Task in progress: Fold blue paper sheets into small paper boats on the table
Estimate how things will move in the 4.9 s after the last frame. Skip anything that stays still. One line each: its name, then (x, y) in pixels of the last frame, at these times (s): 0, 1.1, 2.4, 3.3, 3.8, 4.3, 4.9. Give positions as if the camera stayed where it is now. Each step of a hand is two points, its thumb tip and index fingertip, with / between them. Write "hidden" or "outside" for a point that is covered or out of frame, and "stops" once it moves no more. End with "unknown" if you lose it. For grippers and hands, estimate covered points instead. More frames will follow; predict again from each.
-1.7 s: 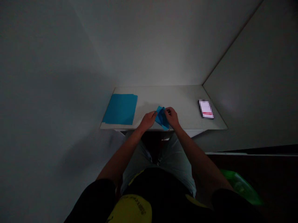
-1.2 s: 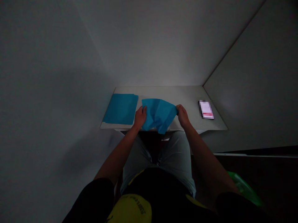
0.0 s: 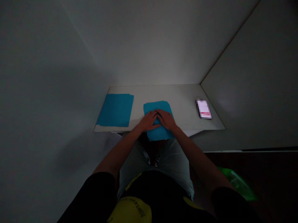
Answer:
blue paper sheet: (159, 120) (158, 112) (118, 110) (120, 113) (119, 111) (134, 110) (151, 109)
left hand: (160, 125)/(159, 114) (145, 108)/(145, 110) (118, 111)/(108, 107) (120, 114)/(105, 107) (118, 116)/(103, 109) (127, 105)/(128, 105) (144, 107)/(145, 108)
right hand: (158, 116)/(156, 111) (168, 106)/(168, 102) (163, 111)/(163, 108) (163, 111)/(163, 108) (163, 112)/(163, 108) (162, 111)/(163, 109) (161, 110)/(165, 105)

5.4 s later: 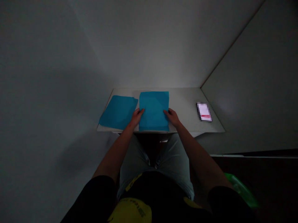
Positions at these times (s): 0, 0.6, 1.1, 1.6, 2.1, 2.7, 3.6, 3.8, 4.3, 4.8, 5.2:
blue paper sheet: (154, 111) (157, 113) (158, 120) (159, 121) (157, 120) (156, 119) (159, 122) (159, 121) (159, 122) stops
left hand: (144, 108)/(145, 110) (146, 112)/(146, 111) (144, 111)/(147, 112) (154, 120)/(152, 114) (155, 119)/(147, 110) (150, 116)/(148, 109) (155, 129)/(156, 124) (155, 127)/(156, 124) (154, 123)/(155, 119) (155, 124)/(149, 120) (154, 125)/(150, 122)

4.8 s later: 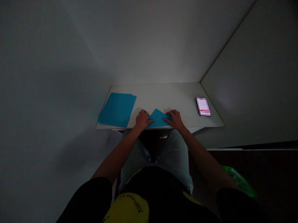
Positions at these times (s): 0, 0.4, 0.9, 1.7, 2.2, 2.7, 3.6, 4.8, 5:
blue paper sheet: (158, 118) (159, 120) (157, 123) (158, 131) (162, 119) (161, 123) (161, 122) (162, 116) (160, 110)
left hand: (154, 120)/(149, 116) (153, 121)/(150, 118) (149, 124)/(146, 121) (147, 131)/(146, 126) (148, 119)/(151, 119) (149, 123)/(150, 123) (150, 123)/(149, 117) (151, 117)/(150, 117) (151, 113)/(149, 113)
right hand: (163, 118)/(165, 113) (162, 120)/(166, 115) (165, 123)/(167, 121) (169, 129)/(172, 129) (174, 117)/(172, 117) (173, 123)/(171, 123) (172, 122)/(170, 117) (172, 120)/(173, 119) (171, 113)/(172, 113)

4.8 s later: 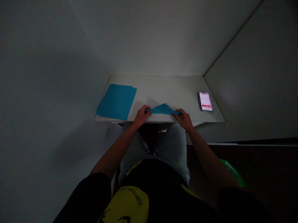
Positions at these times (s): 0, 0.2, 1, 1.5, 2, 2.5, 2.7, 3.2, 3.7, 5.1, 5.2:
left hand: (152, 111)/(151, 110) (152, 106)/(150, 106) (153, 108)/(153, 106) (152, 105)/(151, 107) (156, 112)/(154, 113) (156, 113)/(157, 112) (156, 112)/(156, 110) (159, 121)/(162, 112) (156, 115)/(159, 112) (159, 113)/(159, 108) (159, 113)/(159, 108)
right hand: (173, 114)/(174, 113) (173, 107)/(173, 107) (170, 110)/(172, 106) (170, 109)/(171, 106) (168, 107)/(166, 103) (164, 114)/(162, 111) (167, 111)/(166, 109) (167, 116)/(162, 111) (168, 115)/(164, 113) (159, 108)/(159, 102) (159, 108)/(160, 102)

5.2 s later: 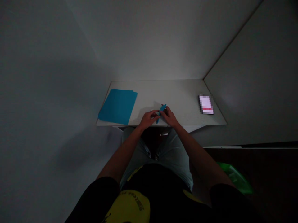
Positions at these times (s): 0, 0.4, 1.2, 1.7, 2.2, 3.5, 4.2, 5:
blue paper sheet: (161, 111) (161, 112) (160, 112) (159, 111) (159, 111) (157, 107) (156, 111) (155, 113)
left hand: (160, 116)/(159, 111) (159, 117)/(159, 112) (158, 116)/(159, 113) (159, 117)/(160, 108) (154, 111)/(156, 106) (146, 104)/(146, 108) (149, 105)/(149, 112) (143, 104)/(147, 110)
right hand: (160, 112)/(160, 106) (160, 111)/(160, 106) (159, 115)/(164, 101) (160, 115)/(160, 106) (163, 112)/(160, 108) (168, 107)/(168, 109) (163, 110)/(165, 114) (162, 119)/(163, 116)

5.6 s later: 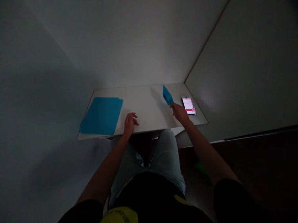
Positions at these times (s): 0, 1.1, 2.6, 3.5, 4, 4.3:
blue paper sheet: (168, 97) (175, 91) stops
blue paper sheet: (102, 115) (103, 116) (146, 116) (146, 119) (144, 121) (144, 121)
left hand: (132, 113)/(135, 114) (117, 135)/(112, 125) (138, 133)/(138, 120) (133, 114)/(134, 114) (134, 117)/(133, 114) (134, 119)/(131, 111)
right hand: (171, 107)/(169, 106) (151, 117)/(150, 112) (160, 121)/(157, 121) (156, 114)/(155, 113) (158, 114)/(156, 109) (152, 118)/(155, 109)

